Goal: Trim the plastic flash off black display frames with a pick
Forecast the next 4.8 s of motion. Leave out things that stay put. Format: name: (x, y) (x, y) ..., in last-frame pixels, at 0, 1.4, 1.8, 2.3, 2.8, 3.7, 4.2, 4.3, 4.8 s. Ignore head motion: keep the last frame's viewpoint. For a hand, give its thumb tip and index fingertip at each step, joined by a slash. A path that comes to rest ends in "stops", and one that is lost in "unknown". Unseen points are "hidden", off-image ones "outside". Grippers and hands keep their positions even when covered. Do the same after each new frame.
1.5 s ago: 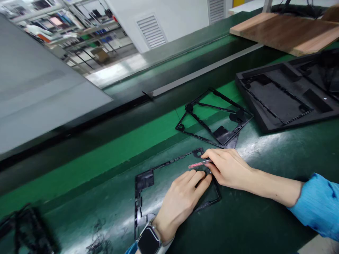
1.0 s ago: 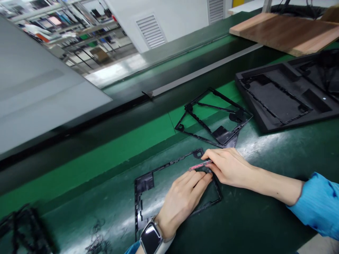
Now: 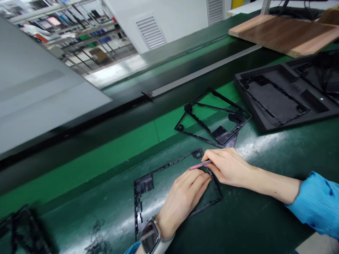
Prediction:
pink-handled metal pick: (201, 165) (202, 159) (222, 153) (225, 163) stops
left hand: (209, 182)/(212, 180) (204, 179)/(206, 181) (199, 178)/(205, 172) (214, 187)/(212, 162) stops
right hand: (209, 162)/(208, 165) (207, 159)/(207, 162) (213, 160)/(216, 173) (213, 172)/(213, 174) (215, 169)/(213, 174) (219, 168)/(214, 175) (219, 169)/(216, 176) stops

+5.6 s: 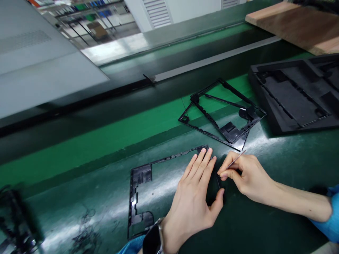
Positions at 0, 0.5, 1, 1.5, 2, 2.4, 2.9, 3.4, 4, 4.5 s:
black plastic display frame: (173, 188) (173, 188) (177, 184) (177, 182) stops
pink-handled metal pick: (233, 163) (236, 151) (209, 167) stops
left hand: (218, 187)/(220, 160) (214, 180)/(217, 179) (214, 185)/(219, 180) (214, 191)/(219, 186) (217, 186)/(220, 182) (212, 190)/(219, 186) (214, 183)/(217, 181) (213, 177)/(216, 183) (216, 179)/(215, 182) (213, 178)/(215, 186)
right hand: (223, 169)/(222, 177) (230, 158)/(221, 161) (216, 159)/(213, 168) (215, 160)/(215, 171) (215, 160)/(214, 170) (218, 162)/(214, 170) (217, 161)/(215, 171) stops

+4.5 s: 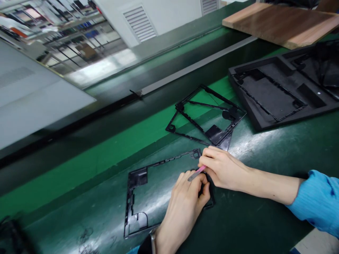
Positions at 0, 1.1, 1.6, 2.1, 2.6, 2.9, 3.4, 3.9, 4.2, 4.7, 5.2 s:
pink-handled metal pick: (198, 172) (227, 161) (222, 165) (218, 165) stops
left hand: (202, 181)/(205, 189) (189, 187)/(193, 178) (213, 197)/(205, 166) stops
right hand: (206, 164)/(205, 173) (218, 164)/(219, 187) (211, 174)/(210, 180) (209, 169)/(207, 177) (210, 169)/(208, 178) stops

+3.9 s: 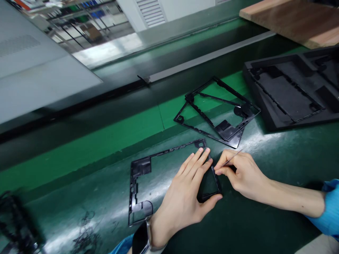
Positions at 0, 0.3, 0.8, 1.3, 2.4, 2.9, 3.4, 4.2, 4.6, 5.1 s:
black plastic display frame: (171, 179) (171, 179) (171, 179) (171, 179) (147, 157) (213, 136) (221, 132) (212, 138) (212, 140) (208, 142)
pink-handled metal pick: (229, 161) (229, 161) (229, 161) (229, 160) (230, 162) (244, 184) (254, 213) (248, 201) (246, 189) (244, 184)
left hand: (218, 192)/(215, 161) (217, 193)/(215, 161) (217, 193)/(216, 161) (217, 193)/(214, 161) (195, 217)/(207, 219) (198, 218)/(202, 235) (199, 200)/(207, 218) (191, 202)/(197, 222) (196, 209)/(199, 231) (191, 212)/(195, 227)
right hand: (221, 165)/(219, 175) (220, 165)/(218, 174) (221, 165)/(219, 173) (219, 166)/(218, 173) (219, 175)/(219, 172) (235, 181)/(222, 192) (237, 201)/(227, 217) (238, 196)/(226, 210) (238, 181)/(226, 194) (237, 177)/(226, 190)

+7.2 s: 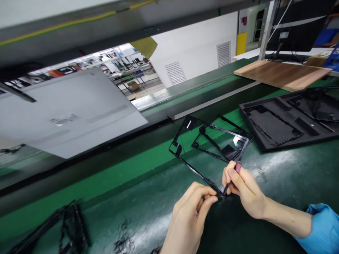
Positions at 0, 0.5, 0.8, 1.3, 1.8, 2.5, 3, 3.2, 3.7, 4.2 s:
black plastic display frame: (208, 152) (203, 163) (202, 164) (216, 152) (216, 153) (201, 176) (187, 214) (196, 202) (189, 206) (190, 207)
pink-handled metal pick: (233, 176) (231, 170) (226, 169) (235, 160) (235, 163) (228, 173) (230, 187) (227, 183) (233, 167) (229, 167)
left hand: (212, 196)/(214, 199) (189, 215)/(196, 211) (189, 194)/(189, 186) (252, 250)/(238, 197) (185, 206)/(171, 189) (168, 209)/(148, 196) (142, 215)/(128, 200) (138, 213)/(136, 195) (236, 214)/(223, 175) (233, 213)/(219, 174)
right hand: (229, 167)/(228, 183) (224, 164)/(230, 182) (219, 162)/(225, 177) (230, 152)/(232, 165) (230, 157)/(232, 169) (220, 167)/(227, 179) (217, 180)/(231, 190) (216, 179)/(228, 189) (229, 168)/(235, 184) (222, 173)/(224, 176)

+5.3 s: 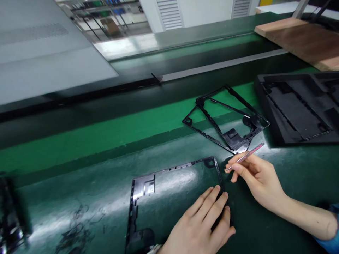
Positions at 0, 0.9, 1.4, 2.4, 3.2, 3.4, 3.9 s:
black plastic display frame: (175, 205) (176, 204) (183, 191) (185, 228) (185, 220) stops
pink-handled metal pick: (245, 157) (243, 158) (245, 158) (243, 170) (241, 175) (240, 173) (238, 172)
left hand: (235, 228)/(229, 209) (231, 226)/(227, 211) (224, 217)/(233, 197) (214, 180)/(217, 179) stops
right hand: (233, 162)/(230, 165) (231, 167)/(230, 170) (232, 165)/(230, 168) (225, 175)/(229, 178) (227, 175)/(227, 185) stops

